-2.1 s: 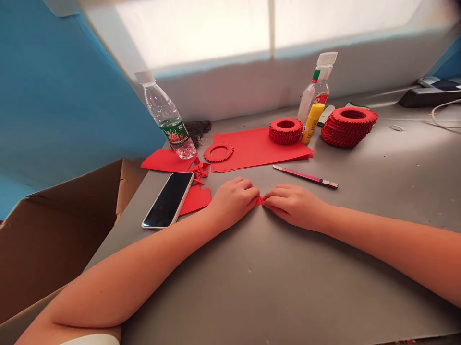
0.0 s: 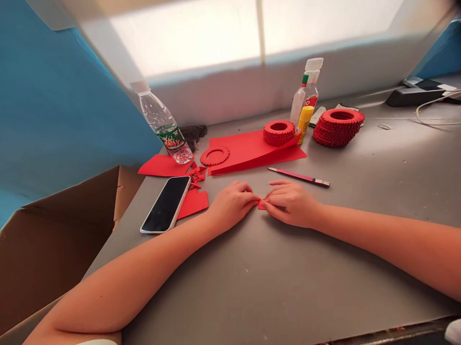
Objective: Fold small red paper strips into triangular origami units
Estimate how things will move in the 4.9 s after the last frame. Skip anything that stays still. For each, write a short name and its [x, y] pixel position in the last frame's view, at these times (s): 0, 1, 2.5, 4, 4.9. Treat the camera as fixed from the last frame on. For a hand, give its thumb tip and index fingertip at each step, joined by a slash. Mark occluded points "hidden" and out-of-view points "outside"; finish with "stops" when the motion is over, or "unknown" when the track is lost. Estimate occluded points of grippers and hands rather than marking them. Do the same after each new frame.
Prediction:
small red folded paper strip: [261, 204] [263, 202] [262, 205] [258, 204] [255, 185]
left hand: [258, 202]/[260, 202] [260, 201]/[252, 203] [262, 209]/[259, 209] [266, 220]/[264, 198] [258, 187]/[259, 187]
right hand: [266, 205]/[272, 216] [265, 196]/[261, 201] [265, 202]/[261, 200] [263, 203]/[264, 205] [270, 179]/[268, 186]

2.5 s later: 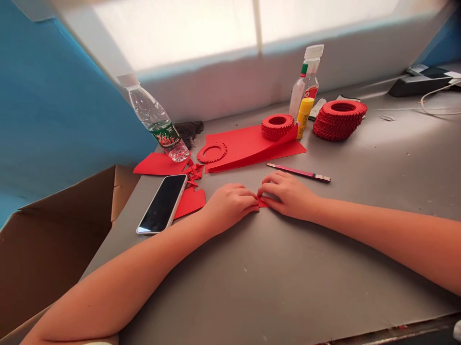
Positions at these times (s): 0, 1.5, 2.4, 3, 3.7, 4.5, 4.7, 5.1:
small red folded paper strip: [261, 202] [256, 201] [252, 182] [251, 184] [252, 186] stops
left hand: [260, 207]/[258, 207] [265, 219]/[263, 195] [255, 185]/[257, 184] [257, 187]/[259, 185] [260, 189]/[260, 187] [257, 188]/[255, 172] [255, 187]/[254, 172] [260, 191]/[256, 174]
right hand: [263, 199]/[259, 197] [262, 201]/[262, 203] [268, 176]/[266, 183] [263, 184]/[262, 186] [265, 183]/[263, 186] [261, 196]/[263, 193] [262, 192]/[264, 187] [261, 197]/[265, 192]

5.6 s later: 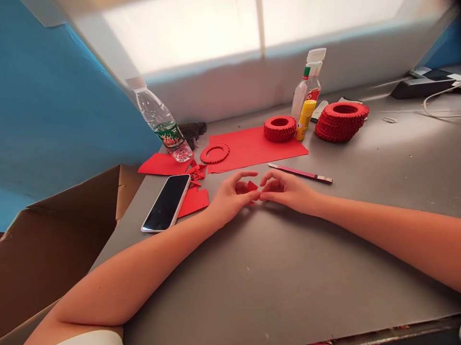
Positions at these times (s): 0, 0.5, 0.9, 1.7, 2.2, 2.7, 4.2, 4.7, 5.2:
small red folded paper strip: [253, 188] [251, 188] [252, 189] [261, 199] [260, 193] stops
left hand: [261, 191]/[258, 175] [259, 190]/[256, 176] [262, 192]/[259, 178] [261, 192]/[261, 172] [257, 190]/[260, 174] [261, 195]/[261, 169] [264, 194]/[265, 187] [264, 191]/[262, 190] [262, 191]/[258, 177]
right hand: [263, 196]/[264, 188] [263, 195]/[262, 183] [263, 197]/[259, 187] [268, 196]/[257, 195] [264, 190]/[261, 191] [264, 188]/[261, 191] [266, 186]/[267, 194] [265, 188]/[263, 190] [267, 190]/[258, 191]

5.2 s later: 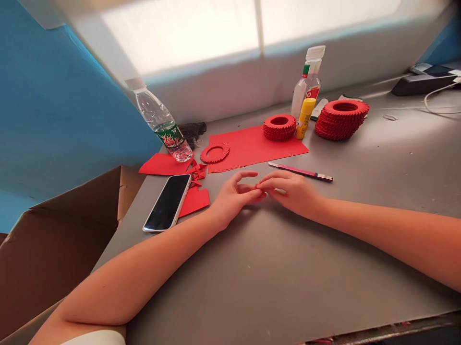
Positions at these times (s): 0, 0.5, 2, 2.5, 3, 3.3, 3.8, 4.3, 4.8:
left hand: [262, 190]/[258, 176] [264, 190]/[266, 180] [263, 189]/[259, 189] [261, 190]/[260, 188] [261, 192]/[258, 178] [257, 190]/[260, 181] [256, 189]/[260, 185] [255, 189]/[262, 186] [259, 188]/[262, 190]

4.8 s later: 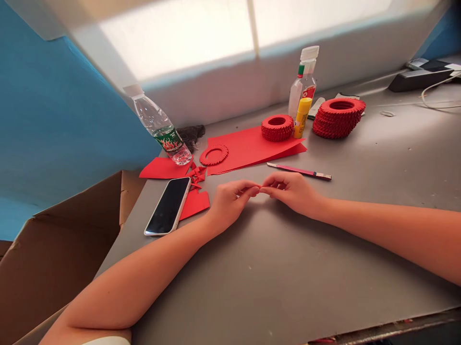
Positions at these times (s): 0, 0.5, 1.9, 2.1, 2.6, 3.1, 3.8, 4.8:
small red folded paper strip: [258, 189] [256, 188] [195, 149] [189, 166] hidden hidden hidden hidden
left hand: [257, 189]/[261, 190] [256, 191]/[259, 172] [198, 154]/[201, 149] [195, 169]/[193, 166] [201, 208]/[208, 190] [186, 200]/[199, 203] [203, 179]/[220, 175] [261, 193]/[259, 175]
right hand: [263, 189]/[262, 193] [262, 187]/[257, 188] [265, 194]/[256, 191] [264, 195]/[257, 194] [264, 196]/[258, 197] [248, 211]/[238, 205] [207, 216]/[199, 205] [268, 186]/[259, 181]

